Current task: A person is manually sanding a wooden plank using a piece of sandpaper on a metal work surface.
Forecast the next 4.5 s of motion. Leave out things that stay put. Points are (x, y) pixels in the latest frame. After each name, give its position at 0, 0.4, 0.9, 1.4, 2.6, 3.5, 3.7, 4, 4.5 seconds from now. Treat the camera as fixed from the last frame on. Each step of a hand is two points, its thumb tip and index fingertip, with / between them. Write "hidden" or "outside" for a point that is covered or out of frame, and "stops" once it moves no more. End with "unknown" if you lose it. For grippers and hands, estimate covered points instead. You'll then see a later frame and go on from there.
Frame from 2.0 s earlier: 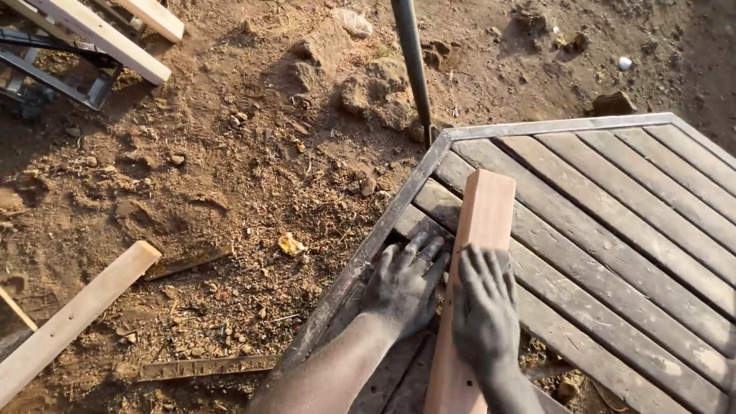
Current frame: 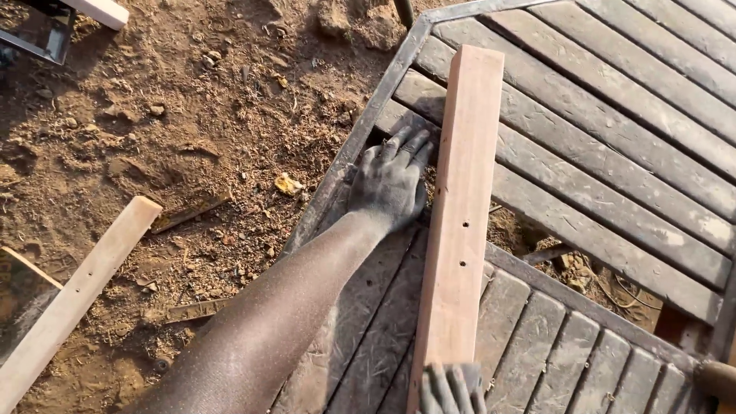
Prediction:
folded grey sandpaper: (453, 384) (457, 247) (468, 242) (469, 238) (464, 299) (480, 164) (526, 234) (496, 283) (492, 293)
left hand: (411, 178)/(427, 143) (418, 183)/(429, 142) (418, 185)/(426, 144) (420, 187)/(426, 144) (431, 189)/(429, 148) (422, 184)/(430, 143) (423, 187)/(430, 147) (429, 189)/(429, 146) (432, 188)/(430, 147)
right hand: (418, 382)/(420, 367) (422, 274)/(427, 235) (440, 270)/(441, 231) (428, 257)/(447, 217) (435, 321)/(464, 290) (464, 188)/(484, 153) (542, 236)/(543, 225) (514, 288)/(515, 280) (506, 306)/(532, 282)

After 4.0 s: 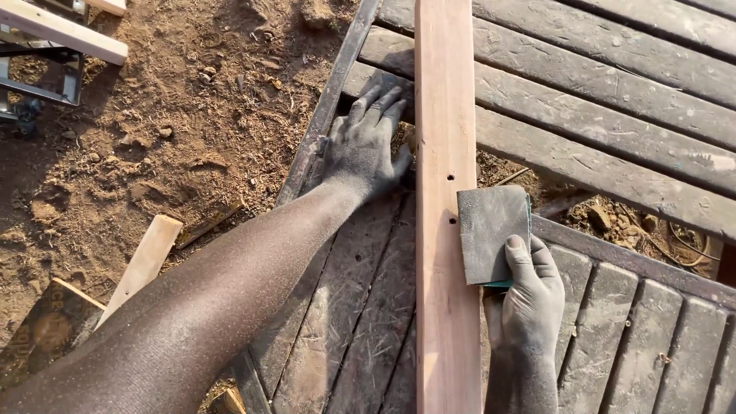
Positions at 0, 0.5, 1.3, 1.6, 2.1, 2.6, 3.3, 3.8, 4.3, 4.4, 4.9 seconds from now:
folded grey sandpaper: (495, 236) (490, 247) (486, 253) (467, 265) (458, 243) (476, 158) (477, 230) (480, 178) (469, 192) (470, 189) (465, 39)
right hand: (515, 237)/(517, 229) (506, 258)/(536, 228) (456, 262)/(470, 236) (440, 281)/(461, 246) (438, 250)/(460, 206) (452, 173)/(455, 139) (470, 248)/(450, 201) (471, 211)/(459, 163) (434, 212)/(439, 170) (440, 210)/(438, 170) (450, 53)/(442, 17)

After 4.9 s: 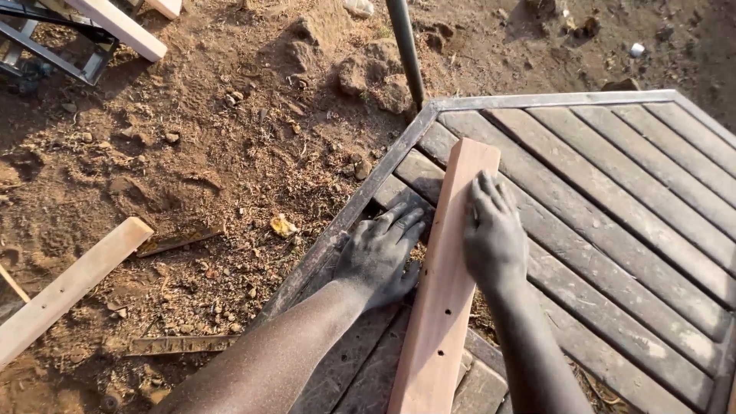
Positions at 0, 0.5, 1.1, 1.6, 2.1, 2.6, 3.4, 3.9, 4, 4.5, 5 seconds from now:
folded grey sandpaper: (488, 201) (478, 207) (484, 162) (464, 215) (458, 258) (456, 298) (464, 248) (440, 329) (437, 343) (445, 376) (443, 360)
left hand: (409, 260)/(415, 230) (420, 265)/(428, 232) (412, 266)/(420, 224) (409, 267)/(417, 228) (416, 263)/(420, 232) (402, 263)/(412, 240) (414, 263)/(420, 231) (408, 264)/(415, 231) (395, 282)/(407, 270) (396, 307)/(415, 281) (402, 311)/(414, 282)
right hand: (473, 207)/(474, 177) (463, 207)/(460, 180) (463, 170)/(458, 152) (446, 226)/(436, 196) (437, 276)/(426, 246) (449, 319)/(430, 276) (450, 272)/(444, 237) (403, 355)/(401, 324) (404, 366)/(406, 330) (419, 404)/(410, 357) (424, 391)/(408, 336)

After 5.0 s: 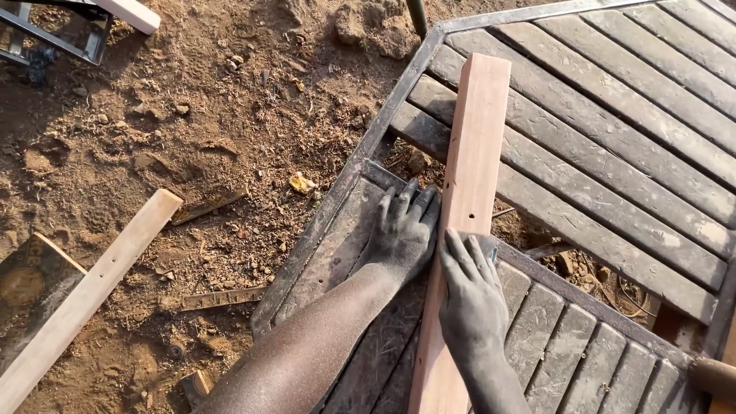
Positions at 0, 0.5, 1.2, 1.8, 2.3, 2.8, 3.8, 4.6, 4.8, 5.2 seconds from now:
folded grey sandpaper: (475, 254) (479, 207) (482, 284) (499, 249) (507, 216) (510, 244) (518, 131) (520, 123) (524, 89) (521, 83)
left hand: (433, 221)/(441, 194) (436, 222)/(442, 198) (432, 224)/(445, 199) (432, 167)/(421, 187) (431, 164)/(418, 182) (431, 160)/(418, 182) (444, 165)/(432, 176) (447, 165)/(434, 175) (451, 161)/(439, 175) (445, 165)/(432, 176)
right hand: (459, 283)/(441, 238) (442, 227)/(446, 195) (450, 297)/(450, 266) (462, 262)/(472, 236) (486, 230)/(491, 202) (494, 269)/(488, 220) (498, 138)/(496, 114) (505, 127)/(499, 105) (508, 100)/(504, 78) (503, 94)/(497, 74)

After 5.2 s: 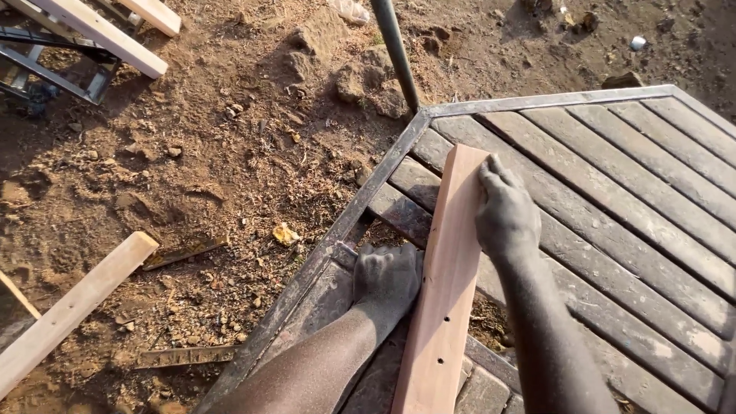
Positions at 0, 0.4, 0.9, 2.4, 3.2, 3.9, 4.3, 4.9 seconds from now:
folded grey sandpaper: (497, 181) (486, 196) (494, 240) (473, 346) (480, 332) (488, 168) outside (464, 365)
left hand: (417, 257)/(404, 266) (421, 259)/(405, 268) (416, 260)/(401, 266) (405, 251)/(394, 260) (401, 255)/(393, 268) (416, 258)/(402, 267) (406, 249)/(393, 272) (407, 258)/(402, 265)
right hand: (479, 190)/(474, 169) (478, 200)/(473, 177) (475, 248)/(468, 221) (450, 365)/(447, 327) (462, 344)/(458, 306) (474, 171)/(471, 151) outside (422, 379)/(434, 340)

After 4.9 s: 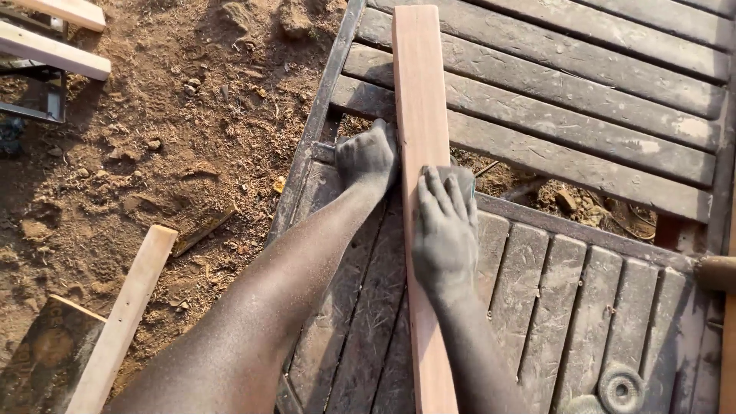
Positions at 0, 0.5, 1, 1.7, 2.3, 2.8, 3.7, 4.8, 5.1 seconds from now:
folded grey sandpaper: (451, 190) (453, 395) outside outside outside outside outside (480, 336) outside
left hand: (383, 131)/(382, 142) (439, 219)/(399, 193) (434, 260)/(406, 244) (440, 266)/(408, 251) (441, 267)/(408, 249) (442, 268)/(407, 251) (438, 272)/(403, 254) (432, 266)/(403, 249) (432, 264)/(405, 248)
right hand: (416, 212)/(421, 181) outside/(429, 383) outside outside outside outside outside/(507, 405) (461, 337)/(490, 318) outside

